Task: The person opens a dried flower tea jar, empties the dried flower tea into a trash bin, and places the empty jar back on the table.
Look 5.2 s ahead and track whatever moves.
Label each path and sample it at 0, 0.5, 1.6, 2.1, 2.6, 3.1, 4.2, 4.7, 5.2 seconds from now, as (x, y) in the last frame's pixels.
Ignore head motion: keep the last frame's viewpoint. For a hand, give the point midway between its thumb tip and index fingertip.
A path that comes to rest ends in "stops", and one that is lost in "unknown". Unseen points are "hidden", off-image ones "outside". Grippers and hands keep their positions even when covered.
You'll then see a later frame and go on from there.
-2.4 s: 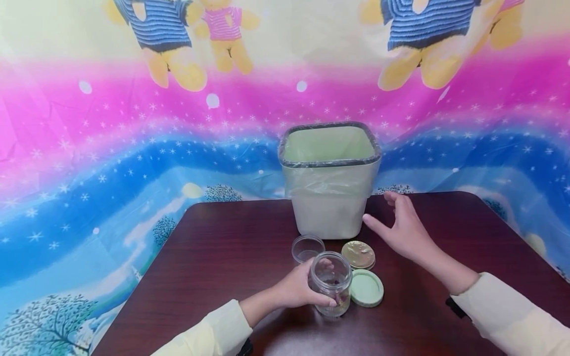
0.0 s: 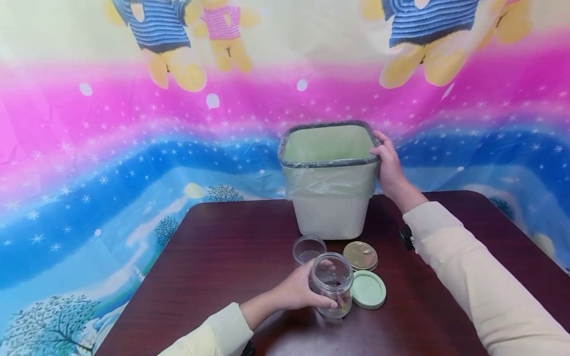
clear plastic tea jar: (332, 286) (332, 286) (322, 282) (307, 268) (291, 245) (274, 217) (255, 153) (264, 135) (273, 127)
clump of dried flower tea: (341, 301) (341, 301) (333, 295) (319, 281) (302, 264) (287, 234) (261, 177) hidden hidden
left hand: (338, 285) (339, 285) (329, 278) (313, 262) (297, 237) (280, 209) (261, 144) (271, 128) (280, 125)

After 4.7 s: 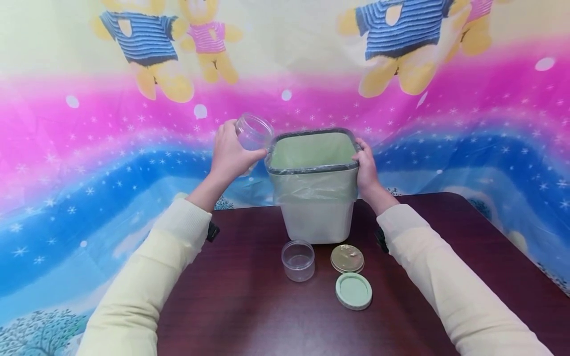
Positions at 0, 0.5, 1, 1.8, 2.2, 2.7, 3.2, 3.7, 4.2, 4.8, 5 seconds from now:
clear plastic tea jar: (249, 142) (258, 135) (263, 135) (262, 137) (265, 134) (268, 130) (271, 129) (273, 128) (275, 128) (279, 128) (280, 128)
left hand: (256, 136) (265, 133) (271, 135) (276, 138) (277, 135) (280, 134) (284, 132) (288, 132) (289, 135) (292, 137) (294, 137)

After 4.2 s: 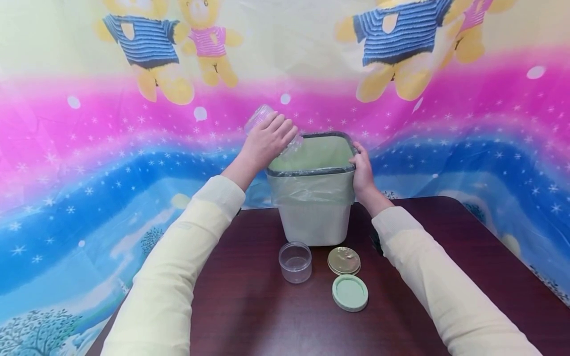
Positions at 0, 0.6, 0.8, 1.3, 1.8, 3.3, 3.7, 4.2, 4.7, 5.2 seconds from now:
clear plastic tea jar: (274, 131) (278, 131) (279, 131) (284, 132) (289, 129) (293, 137) (293, 136) (293, 136) (289, 134) (281, 129)
left hand: (287, 138) (291, 140) (293, 140) (296, 139) (301, 138) (300, 148) unknown

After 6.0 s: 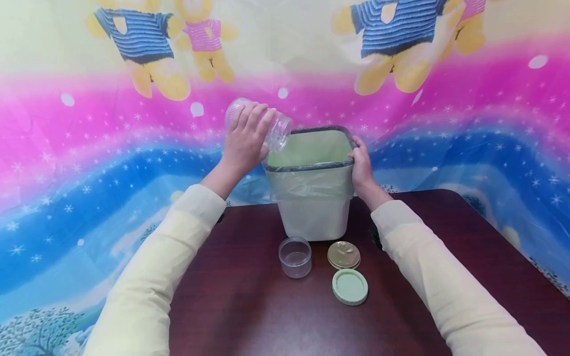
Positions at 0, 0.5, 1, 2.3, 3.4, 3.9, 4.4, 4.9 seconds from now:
clear plastic tea jar: (259, 124) (250, 133) (244, 144) (249, 189) (283, 238) (300, 255) (310, 266) (314, 275)
left hand: (270, 124) (261, 130) (248, 139) (254, 183) (288, 229) (306, 248) (316, 261) (321, 270)

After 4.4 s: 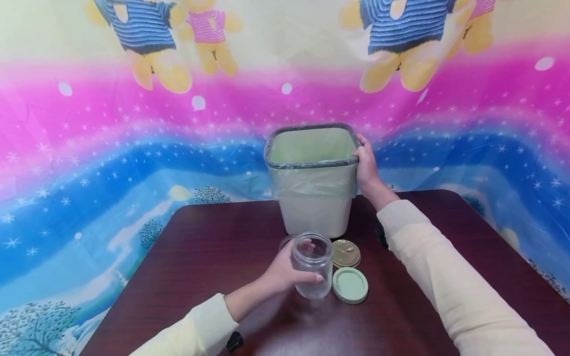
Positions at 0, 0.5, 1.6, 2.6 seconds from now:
clear plastic tea jar: (313, 265) (316, 273) stops
left hand: (319, 260) (324, 269) stops

